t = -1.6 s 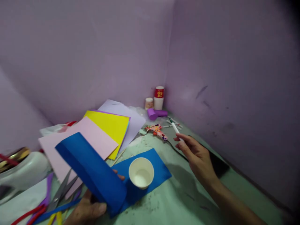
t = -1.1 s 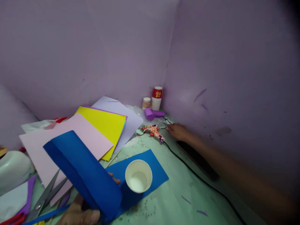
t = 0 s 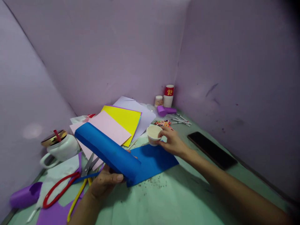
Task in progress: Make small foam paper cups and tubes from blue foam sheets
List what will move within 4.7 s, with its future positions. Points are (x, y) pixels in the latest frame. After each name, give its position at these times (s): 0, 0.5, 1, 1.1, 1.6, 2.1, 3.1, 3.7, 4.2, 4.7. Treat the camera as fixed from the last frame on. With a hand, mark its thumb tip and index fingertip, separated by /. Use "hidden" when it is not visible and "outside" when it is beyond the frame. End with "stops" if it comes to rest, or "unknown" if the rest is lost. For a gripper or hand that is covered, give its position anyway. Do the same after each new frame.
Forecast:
blue foam tube: (108, 152) (113, 153) (133, 161) (134, 161) (143, 150) (144, 148) (144, 151) (144, 149) stops
scissors with red and yellow handles: (83, 175) (83, 175) (83, 175) (83, 175) (83, 175) (83, 175) (83, 175) (84, 177) (78, 173) hidden
thin blue foam strip: (87, 177) (87, 177) (87, 177) (87, 177) (87, 177) (100, 174) (81, 146) (74, 157) stops
left hand: (121, 176)/(127, 153) (126, 181)/(131, 157) (143, 193)/(146, 182) (141, 189)/(142, 189) (71, 161)/(67, 167) (82, 184)/(80, 185) (70, 157)/(72, 155) (77, 195)/(76, 200) (77, 184)/(75, 189) unknown
right hand: (157, 142)/(158, 141) (150, 142)/(151, 126) (140, 182)/(135, 166) (141, 180)/(135, 164) (144, 163)/(142, 158) (144, 159)/(143, 154) (143, 161)/(142, 156) (144, 160)/(142, 155) (143, 161)/(142, 155) (146, 158)/(141, 156)

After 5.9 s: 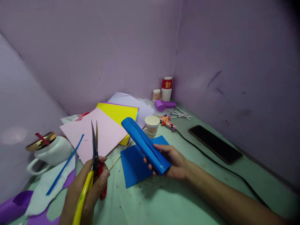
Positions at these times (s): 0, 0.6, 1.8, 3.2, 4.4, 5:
blue foam tube: (146, 146) (143, 145) (146, 146) (141, 153) stops
scissors with red and yellow handles: hidden (108, 180) hidden (121, 187) stops
right hand: (151, 144)/(141, 153) (152, 159)/(142, 150) (150, 156)/(145, 152) (146, 166)/(143, 161) (145, 167)/(143, 161) (147, 166)/(146, 161)

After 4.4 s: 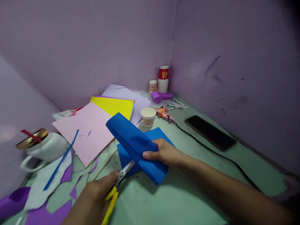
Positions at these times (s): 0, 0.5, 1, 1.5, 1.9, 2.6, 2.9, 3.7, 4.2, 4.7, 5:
blue foam tube: (137, 148) (137, 145) (137, 144) (135, 146) (131, 150) (133, 154) (136, 155) (149, 168) (144, 162) (144, 152) (139, 157)
scissors with red and yellow handles: (118, 180) (117, 179) (119, 174) (120, 170) (123, 171) (124, 172) (125, 170) (124, 168) (98, 159) (89, 171) (89, 171)
left hand: (118, 187)/(127, 177) (112, 182)/(121, 176) unknown
right hand: (140, 158)/(139, 153) (142, 157)/(141, 152) (142, 158)/(142, 153) (142, 162)/(142, 157) (139, 166)/(139, 161) (137, 167)/(137, 162) (137, 166)/(136, 161) (137, 165)/(137, 160) (140, 151)/(138, 146) (141, 151)/(139, 134) (137, 172)/(134, 140)

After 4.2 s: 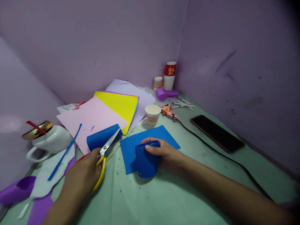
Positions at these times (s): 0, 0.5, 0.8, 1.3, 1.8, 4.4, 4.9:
blue foam tube: (148, 159) (148, 149) (143, 154) (144, 149) (145, 149) (151, 148) (150, 152)
scissors with red and yellow handles: (102, 154) (94, 166) (94, 166) (94, 166) (94, 166) (122, 165) (122, 166)
left hand: (100, 162)/(102, 152) (125, 163)/(115, 142) (150, 163)/(140, 139) (144, 157)/(136, 138) (144, 156)/(142, 147) (115, 171)/(124, 152) (117, 175)/(127, 157)
right hand: (145, 148)/(142, 143) (146, 148)/(144, 131) (141, 169)/(137, 137) (142, 155)/(141, 134) (142, 156)/(140, 136) (149, 154)/(148, 148) (147, 156)/(146, 150)

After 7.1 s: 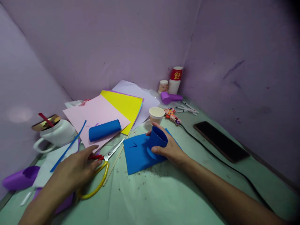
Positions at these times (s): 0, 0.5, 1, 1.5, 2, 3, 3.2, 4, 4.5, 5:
blue foam tube: (157, 141) (154, 150) (144, 151) (140, 149) (140, 157) (136, 150) (143, 140) (139, 146) (143, 150) (140, 148)
left hand: (100, 158)/(99, 147) (153, 164)/(147, 141) (147, 163)/(143, 144) (150, 160)/(136, 135) (148, 174)/(147, 147) (139, 157)/(135, 135) (130, 149)/(124, 134) (138, 148)/(138, 146) (141, 152)/(139, 163) (141, 153)/(137, 161)
right hand: (149, 149)/(151, 123) (151, 158)/(147, 138) (153, 144)/(147, 127) (148, 140)/(139, 143) (145, 149)/(134, 159) (146, 147)/(150, 150) (148, 143)/(153, 144) (144, 148)/(147, 146) (148, 147)/(152, 153) (148, 147)/(151, 154)

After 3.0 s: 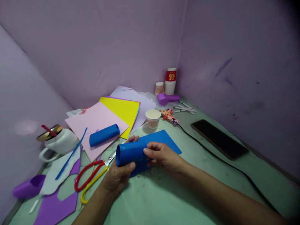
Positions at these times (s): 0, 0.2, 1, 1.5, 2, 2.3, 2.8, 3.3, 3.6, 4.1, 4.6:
blue foam tube: (133, 154) (139, 144) (136, 150) (140, 153) (137, 151) (137, 154) (140, 153) (137, 152) (139, 151) (136, 150) hidden
left hand: (135, 161)/(132, 139) (126, 153)/(122, 138) (134, 151)/(135, 149) (138, 155)/(137, 166) (138, 157)/(135, 164) (137, 158)/(136, 162) (140, 159)/(138, 166) (140, 157)/(139, 156) (142, 158)/(143, 161) (138, 154)/(134, 163) unknown
right hand: (141, 150)/(147, 152) (144, 146)/(150, 147) (140, 151)/(144, 149) (144, 150)/(149, 156) (144, 150)/(148, 157) (143, 153)/(147, 159) (146, 146)/(149, 151) (147, 148)/(148, 152) (151, 148)/(151, 153) (155, 141)/(152, 145) (150, 160)/(143, 130)

